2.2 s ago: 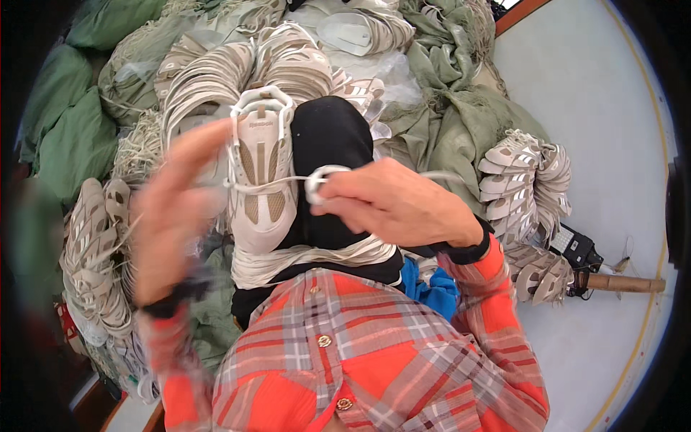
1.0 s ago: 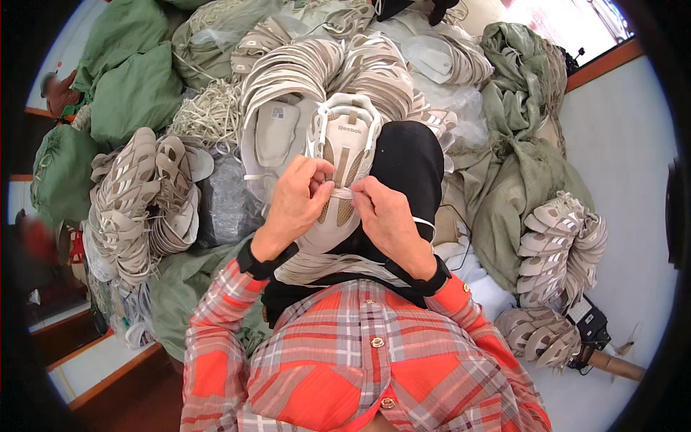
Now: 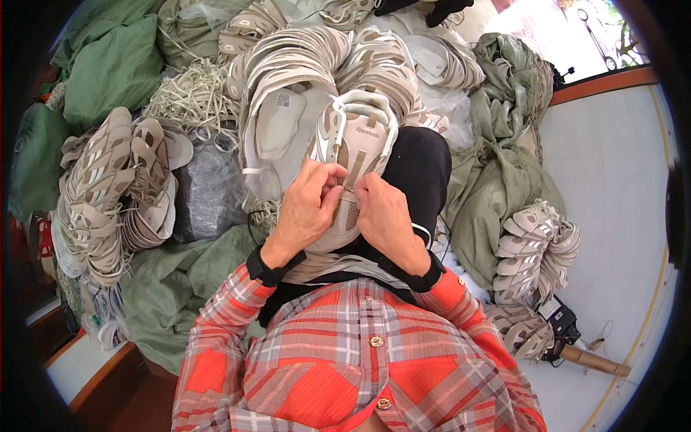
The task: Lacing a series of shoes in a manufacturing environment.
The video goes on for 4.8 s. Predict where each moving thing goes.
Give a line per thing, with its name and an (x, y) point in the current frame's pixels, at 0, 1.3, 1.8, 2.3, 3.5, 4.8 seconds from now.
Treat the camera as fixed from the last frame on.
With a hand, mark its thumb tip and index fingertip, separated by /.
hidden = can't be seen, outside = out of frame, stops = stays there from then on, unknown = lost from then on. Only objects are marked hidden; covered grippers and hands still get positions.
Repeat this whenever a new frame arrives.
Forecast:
flat cream shoelace: (349, 195) (346, 188) (347, 193) (347, 196) (378, 185) (389, 195)
left hand: (337, 190)/(341, 173) (282, 149)/(281, 146) (105, 111)/(105, 115) (42, 183)/(46, 173) (377, 155)/(389, 150) (348, 230)/(356, 221)
right hand: (361, 194)/(362, 192) (400, 241)/(397, 216) (500, 253)/(497, 251) (546, 236)/(548, 235) (403, 157)/(399, 135) (497, 346)/(481, 327)

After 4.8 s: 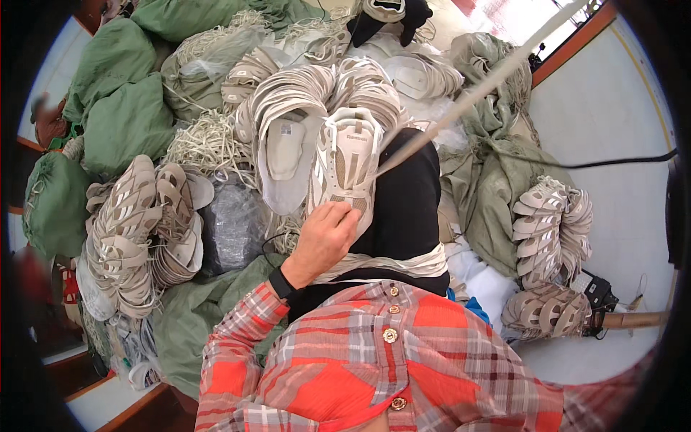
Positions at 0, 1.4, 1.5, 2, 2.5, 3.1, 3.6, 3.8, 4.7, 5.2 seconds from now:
beige Reebok shoe upper: (345, 173) (341, 177) (341, 177) (342, 174) (345, 171) (342, 188) (350, 172) stops
flat cream shoelace: (373, 178) (340, 188) (342, 189) (357, 196) (353, 195) (351, 196) (352, 189) (349, 187) (354, 190) (359, 193)
left hand: (353, 226)/(357, 215) (169, 237)/(165, 239) (205, 195)/(201, 195) (348, 192)/(356, 188) (344, 192)/(354, 194) (346, 186)/(342, 184) (317, 158)/(312, 163) (318, 176)/(318, 185) (324, 184)/(332, 190) (379, 204)/(380, 213)
right hand: (504, 285)/(482, 270) (506, 185)/(502, 170) (422, 176)/(421, 171) (371, 198)/(372, 195) (365, 194)/(368, 197) (362, 200)/(357, 203) (373, 223)/(381, 221) (366, 218)/(373, 228) (369, 236)/(381, 236) (391, 229)/(399, 224)

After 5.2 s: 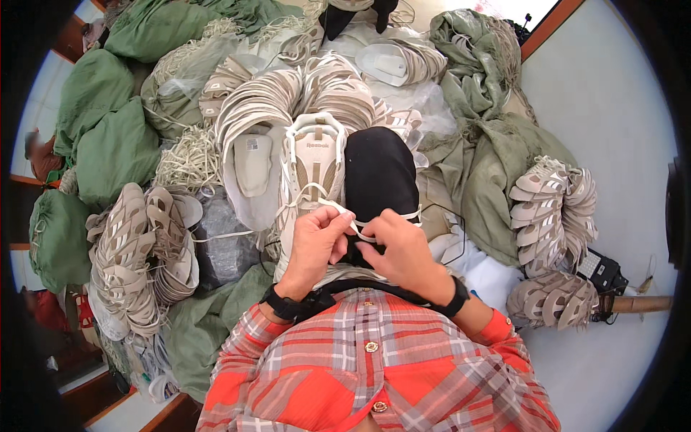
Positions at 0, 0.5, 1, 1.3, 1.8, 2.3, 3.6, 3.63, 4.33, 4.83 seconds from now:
beige Reebok shoe upper: (315, 184) (317, 189) (318, 190) (306, 189) (312, 185) (303, 170) (292, 195) (294, 194) (298, 188) (300, 188)
flat cream shoelace: (329, 205) (331, 205) (297, 211) (311, 203) (311, 185) (283, 169) (301, 202) (302, 202) (306, 209) (311, 207)
left hand: (351, 216)/(354, 224) (316, 191)/(315, 179) (59, 192)/(60, 186) (100, 256)/(99, 248) (302, 210)/(298, 193) (229, 234)/(233, 243) (277, 203)/(280, 201) (289, 203)/(291, 202) (304, 209)/(300, 219) (307, 202)/(305, 216)
right hand: (366, 241)/(374, 236) (361, 229)/(367, 231) (339, 219)/(342, 215) (304, 181)/(310, 183) (265, 140)/(275, 153) (241, 222)/(252, 218) (314, 189)/(317, 192) (314, 190)/(317, 193) (316, 196)/(314, 203) (314, 194)/(317, 198)

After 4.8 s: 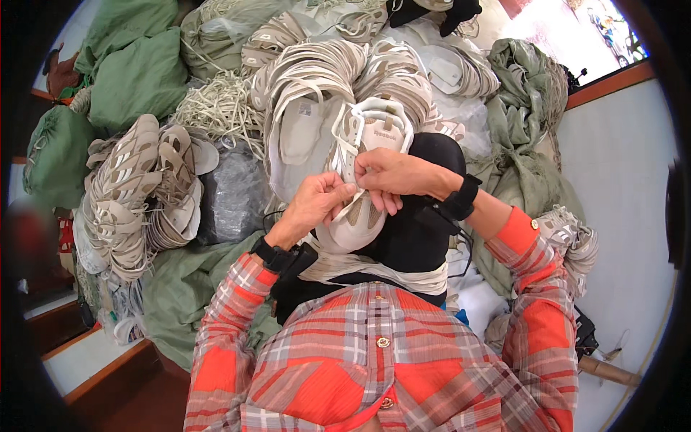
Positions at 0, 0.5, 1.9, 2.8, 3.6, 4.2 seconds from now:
flat cream shoelace: (354, 195) (351, 164) (373, 176) (369, 179) (377, 190) (385, 196)
left hand: (352, 189)/(345, 202) (349, 210)/(352, 198) (343, 184)/(345, 180) (355, 163)/(364, 154) (377, 176)/(381, 177) (382, 181)/(381, 176)
right hand: (362, 184)/(364, 188) (357, 177)/(362, 187) (469, 131)/(455, 122) (532, 194)/(530, 184) (385, 198)/(388, 189) (387, 199)/(390, 194)

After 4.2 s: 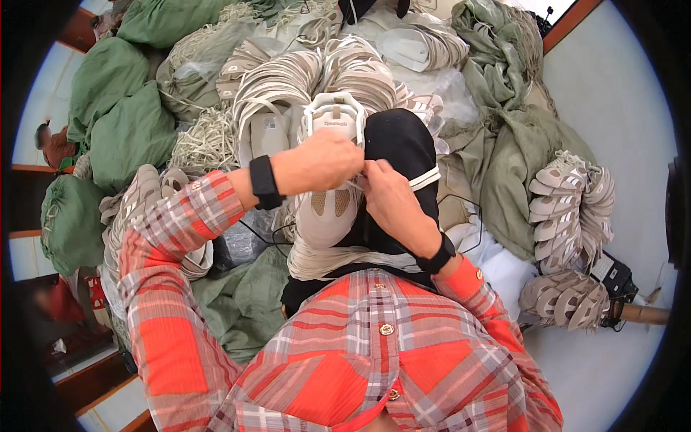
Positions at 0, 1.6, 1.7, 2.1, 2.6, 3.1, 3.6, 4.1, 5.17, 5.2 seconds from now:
beige Reebok shoe upper: (329, 178) (336, 160) (325, 168) (324, 171) (323, 173) (321, 173) (319, 172) (323, 172) (331, 162) (331, 162)
flat cream shoelace: (356, 181) (283, 159) (302, 178) (308, 173) (312, 176) (312, 176) (316, 177) (317, 178) (352, 162) (355, 164)
right hand: (361, 184)/(363, 179) (298, 179)/(305, 179) (282, 225)/(279, 222) (326, 154)/(327, 157) (322, 153)/(319, 154) (326, 159)/(322, 154) (325, 164)/(323, 156) (320, 159)/(320, 163) (596, 152)/(597, 137) (610, 168)/(612, 152)

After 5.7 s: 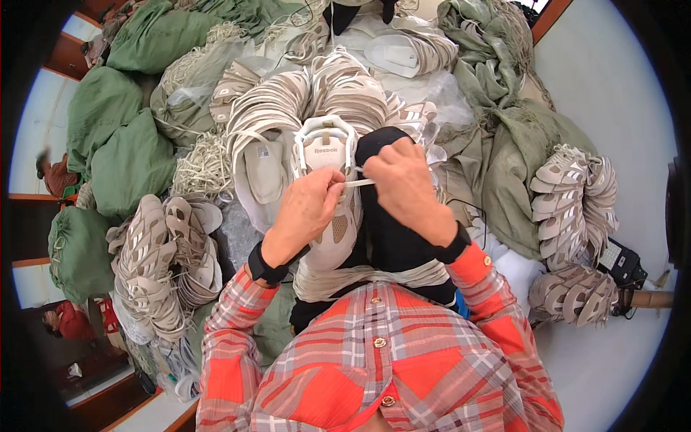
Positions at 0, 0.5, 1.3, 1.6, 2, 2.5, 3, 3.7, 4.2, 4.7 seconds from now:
beige Reebok shoe upper: (330, 192) (328, 194) (323, 195) (317, 197) (315, 198) (327, 208) (329, 182) (322, 199) (319, 203) (328, 184)
flat cream shoelace: (352, 184) (346, 187) (329, 185) (321, 187) (328, 193) (336, 200) (336, 175) (333, 194) stops
left hand: (336, 184)/(340, 177) (338, 175)/(343, 171) (304, 175)/(309, 183) (197, 162)/(206, 150) unknown
right hand: (380, 173)/(378, 174) (365, 185)/(364, 182) (345, 200)/(357, 194) (353, 207)/(367, 210) (299, 152)/(300, 150) unknown

